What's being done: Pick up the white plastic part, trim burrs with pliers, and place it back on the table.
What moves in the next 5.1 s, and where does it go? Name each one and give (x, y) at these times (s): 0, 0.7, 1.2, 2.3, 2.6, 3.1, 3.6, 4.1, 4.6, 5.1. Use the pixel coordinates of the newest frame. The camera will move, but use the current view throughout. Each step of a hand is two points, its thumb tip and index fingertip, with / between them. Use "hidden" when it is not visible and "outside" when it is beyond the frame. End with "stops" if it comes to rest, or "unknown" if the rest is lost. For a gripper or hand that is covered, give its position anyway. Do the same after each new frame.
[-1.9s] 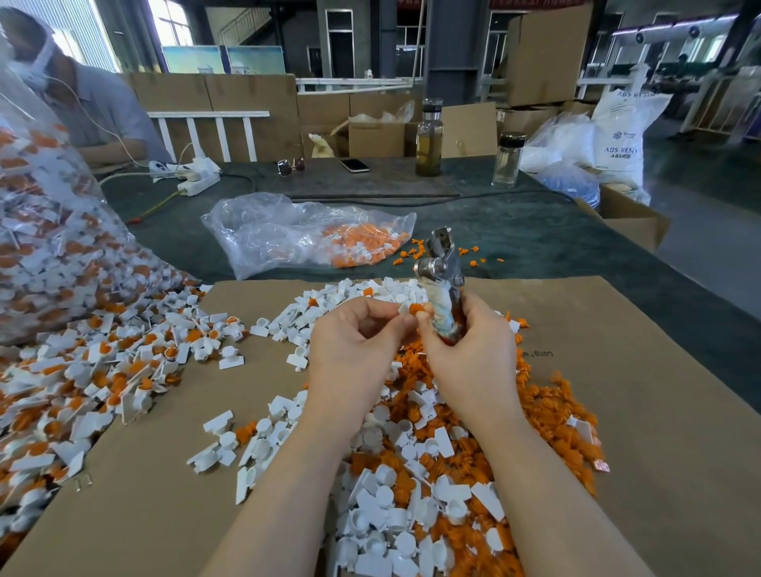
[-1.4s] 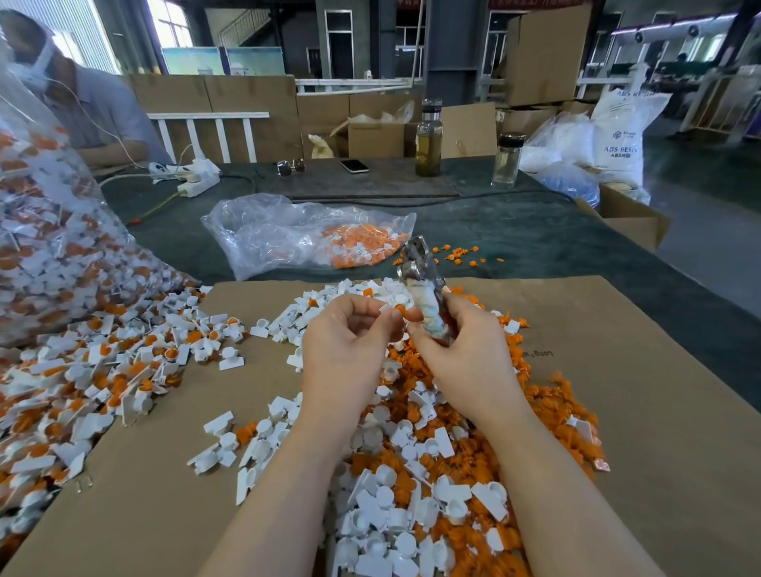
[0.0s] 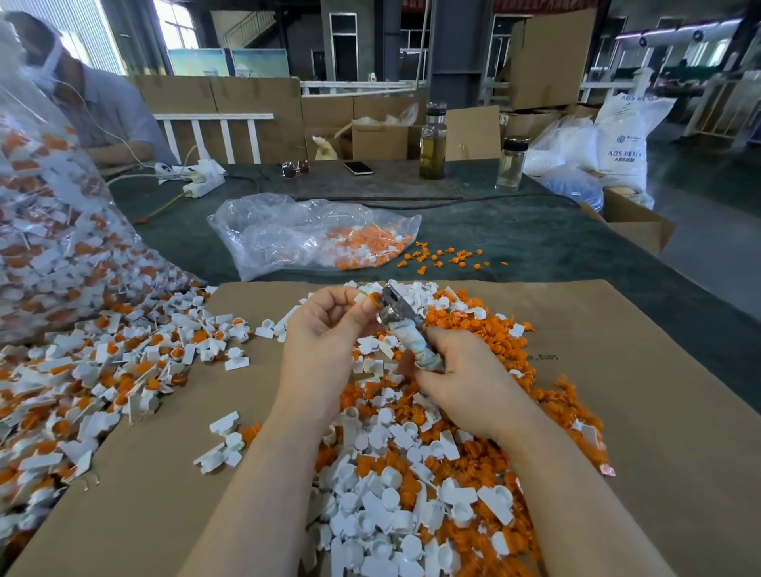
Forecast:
pliers with taped red handles: (408, 330) (442, 313) (423, 326) (416, 324) (437, 298) (436, 295) (444, 292) (444, 293) (433, 297) (432, 297)
white plastic part: hidden hidden hidden hidden (385, 335) (399, 332) (406, 333) (402, 321) (400, 317) (400, 314)
small orange plastic insert: hidden hidden hidden hidden (419, 331) (416, 322) stops
left hand: (370, 304)/(371, 305) (187, 355)/(197, 333) (328, 312)/(329, 304) (378, 345)/(389, 332) (388, 332)/(389, 327) (403, 335)/(397, 337) (406, 331)/(399, 330) (413, 327)/(409, 324) (412, 319)/(402, 324) (407, 312)/(402, 321)
right hand: (410, 368)/(405, 371) (439, 344)/(448, 352) (425, 352)/(443, 361) (417, 351)/(429, 343) (423, 332)/(431, 326) (406, 329)/(418, 314) (416, 314)/(423, 307) (415, 315)/(426, 313) (415, 322)/(424, 315) (415, 324)/(425, 330)

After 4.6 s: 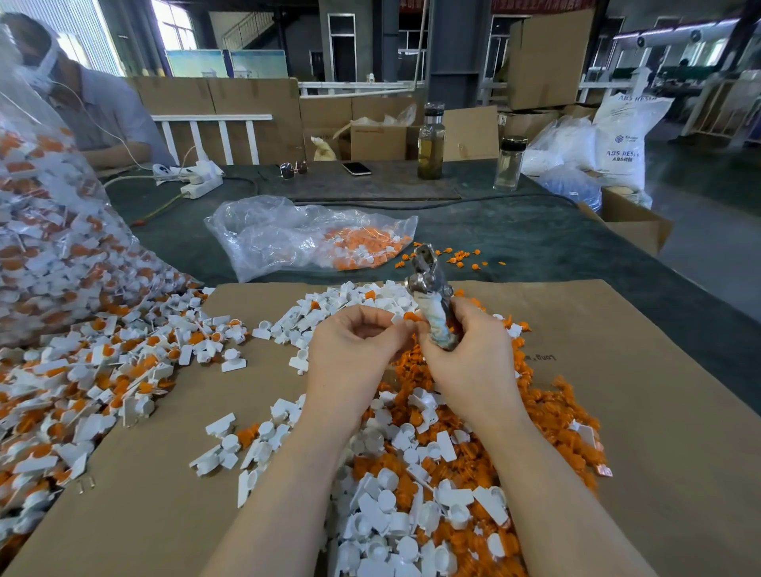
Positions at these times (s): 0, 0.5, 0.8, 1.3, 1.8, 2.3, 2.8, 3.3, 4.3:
pliers with taped red handles: (430, 297) (430, 298) (429, 308) (415, 330) (412, 331) (415, 328) (438, 313) (409, 328) (413, 321)
white plastic part: (397, 318) (397, 315) (379, 309) (375, 307) (370, 306) hidden hidden hidden hidden
small orange plastic insert: (410, 318) (409, 318) (389, 311) (385, 307) (382, 306) hidden hidden hidden hidden
left hand: (409, 320)/(399, 325) (404, 313)/(399, 321) (382, 311)/(381, 317) (378, 308)/(381, 313) (375, 306)/(382, 313) (313, 311)/(321, 309) (191, 357)/(199, 349) (411, 354)/(405, 328) (326, 359)/(325, 338)
right hand: (412, 323)/(421, 315) (413, 324)/(423, 331) (415, 337)/(422, 336) (400, 367)/(405, 350) (411, 367)/(406, 360) (412, 357)/(412, 349) (431, 341)/(444, 347) (406, 360)/(419, 352) (427, 351)/(436, 330)

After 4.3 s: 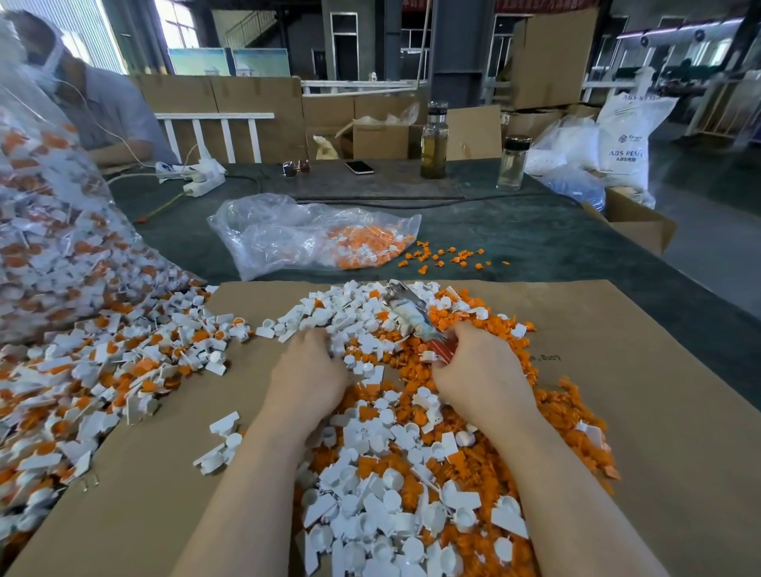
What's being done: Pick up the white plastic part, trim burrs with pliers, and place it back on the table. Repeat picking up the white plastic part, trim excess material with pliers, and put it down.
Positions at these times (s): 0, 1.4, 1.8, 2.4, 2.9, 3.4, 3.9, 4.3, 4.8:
pliers with taped red handles: (417, 320) (409, 338) (408, 337) (428, 287) (421, 279) (425, 275) (429, 273) (426, 275) (416, 283)
white plastic part: hidden hidden hidden (384, 332) (389, 323) (397, 318) (404, 315) (408, 315) (397, 318)
left hand: (330, 358)/(329, 338) (369, 372)/(372, 343) (371, 349)/(364, 351) (386, 331)/(379, 328) (399, 330)/(384, 325) (413, 324)/(396, 327) (411, 320)/(404, 319) (418, 321)/(412, 318) (405, 315)/(401, 321)
right hand: (431, 351)/(441, 330) (415, 365)/(435, 364) (427, 360)/(436, 366) (425, 321)/(433, 327) (411, 319)/(422, 323) (415, 316)/(424, 315) (419, 314)/(433, 314) (419, 315)/(431, 317) (417, 323)/(420, 316)

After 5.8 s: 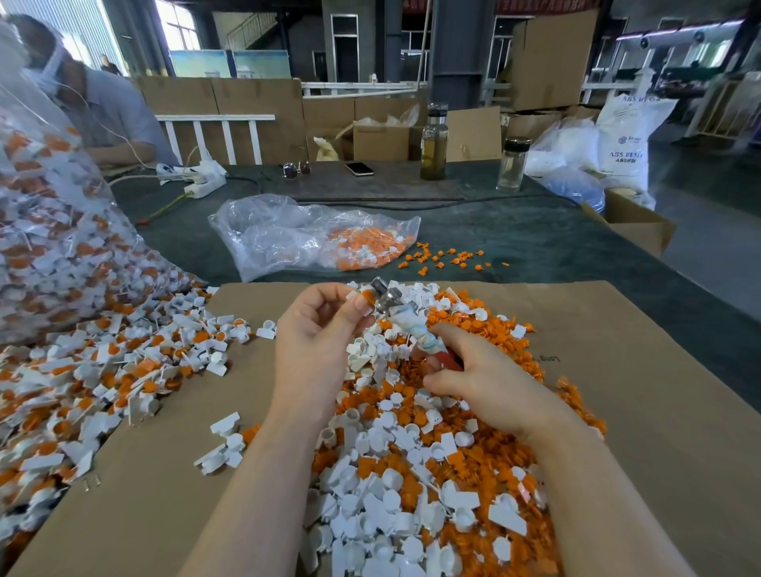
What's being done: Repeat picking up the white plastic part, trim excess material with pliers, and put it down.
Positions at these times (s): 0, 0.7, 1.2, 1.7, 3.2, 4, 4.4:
pliers with taped red handles: (410, 322) (399, 323) (431, 307) (411, 333) (419, 290) (427, 286) (437, 274)
small orange plastic insert: hidden hidden hidden hidden (408, 329) (413, 321) (416, 316)
left hand: (361, 298)/(362, 299) (356, 297)/(361, 299) (236, 340)/(247, 327) (188, 356)/(185, 348) (397, 320)/(384, 315) (398, 318)/(390, 303) (409, 326)/(402, 329)
right hand: (417, 375)/(417, 333) (421, 365)/(415, 371) (440, 334)/(445, 350) (429, 355)/(435, 357) (410, 334)/(417, 337) (418, 326)/(419, 322) (420, 314)/(425, 310)

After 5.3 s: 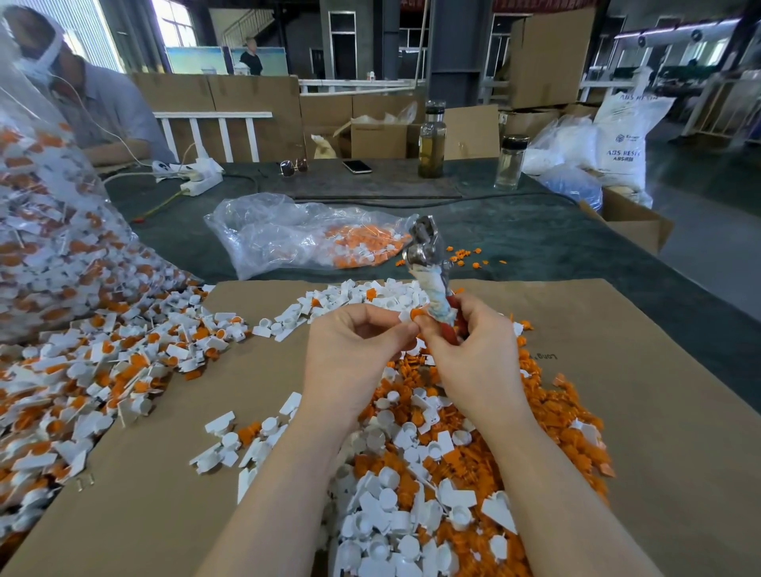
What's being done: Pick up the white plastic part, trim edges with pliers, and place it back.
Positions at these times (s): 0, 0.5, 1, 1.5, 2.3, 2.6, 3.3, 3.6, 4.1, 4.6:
pliers with taped red handles: (430, 274) (417, 282) (415, 306) (405, 324) (417, 308) (429, 310) (398, 341) (400, 336) (423, 295) (427, 282)
white plastic part: (404, 315) (397, 315) (362, 299) (353, 293) hidden hidden hidden hidden hidden hidden
small orange plastic insert: (417, 313) (410, 315) (374, 299) (365, 292) hidden hidden hidden hidden hidden hidden
left hand: (416, 324)/(408, 326) (407, 313)/(398, 323) (368, 300)/(367, 304) (358, 294)/(361, 299) (250, 317)/(259, 314) (203, 342)/(211, 324) (351, 346)/(353, 340) (355, 352)/(343, 341) (354, 347)/(349, 343) (380, 321)/(370, 302)
right hand: (417, 313)/(424, 306) (415, 323)/(414, 312) (411, 360)/(416, 353) (405, 373)/(398, 362) (420, 342)/(428, 355) (431, 340)/(443, 360) (411, 370)/(424, 368) (411, 363)/(421, 359) (414, 330)/(427, 328) (413, 320)/(424, 302)

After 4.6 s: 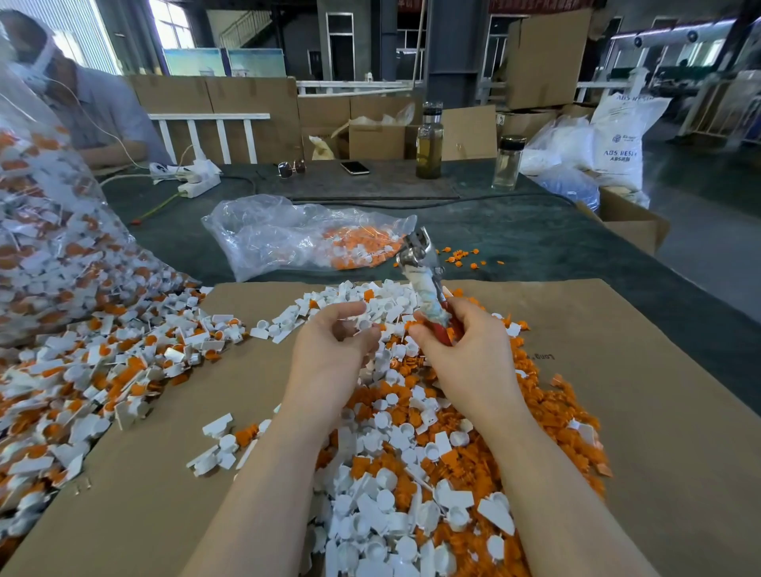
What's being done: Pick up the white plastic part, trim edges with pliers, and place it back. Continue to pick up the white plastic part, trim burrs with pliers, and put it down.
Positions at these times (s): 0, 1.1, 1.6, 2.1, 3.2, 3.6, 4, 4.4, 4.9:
pliers with taped red handles: (424, 283) (428, 276) (425, 276) (418, 283) (414, 296) (420, 283) (425, 281) (406, 313) (397, 328)
white plastic part: hidden (398, 316) (402, 319) (397, 320) (365, 307) (392, 317) (393, 315) (357, 302) (346, 299)
small orange plastic insert: hidden (412, 316) (415, 317) (410, 320) (376, 309) (403, 318) (405, 317) (371, 303) (358, 298)
left hand: (377, 322)/(367, 303) (407, 321)/(401, 319) (411, 324)/(411, 323) (406, 316)/(404, 324) (373, 306)/(365, 309) (400, 315)/(393, 321) (402, 315)/(394, 317) (363, 307)/(361, 307) (354, 303)/(355, 303)
right hand: (411, 321)/(421, 303) (413, 318)/(424, 310) (411, 322)/(421, 310) (411, 323)/(413, 307) (401, 336)/(406, 339) (407, 319)/(416, 326) (407, 314)/(418, 334) (396, 363)/(398, 346) (398, 374)/(392, 357)

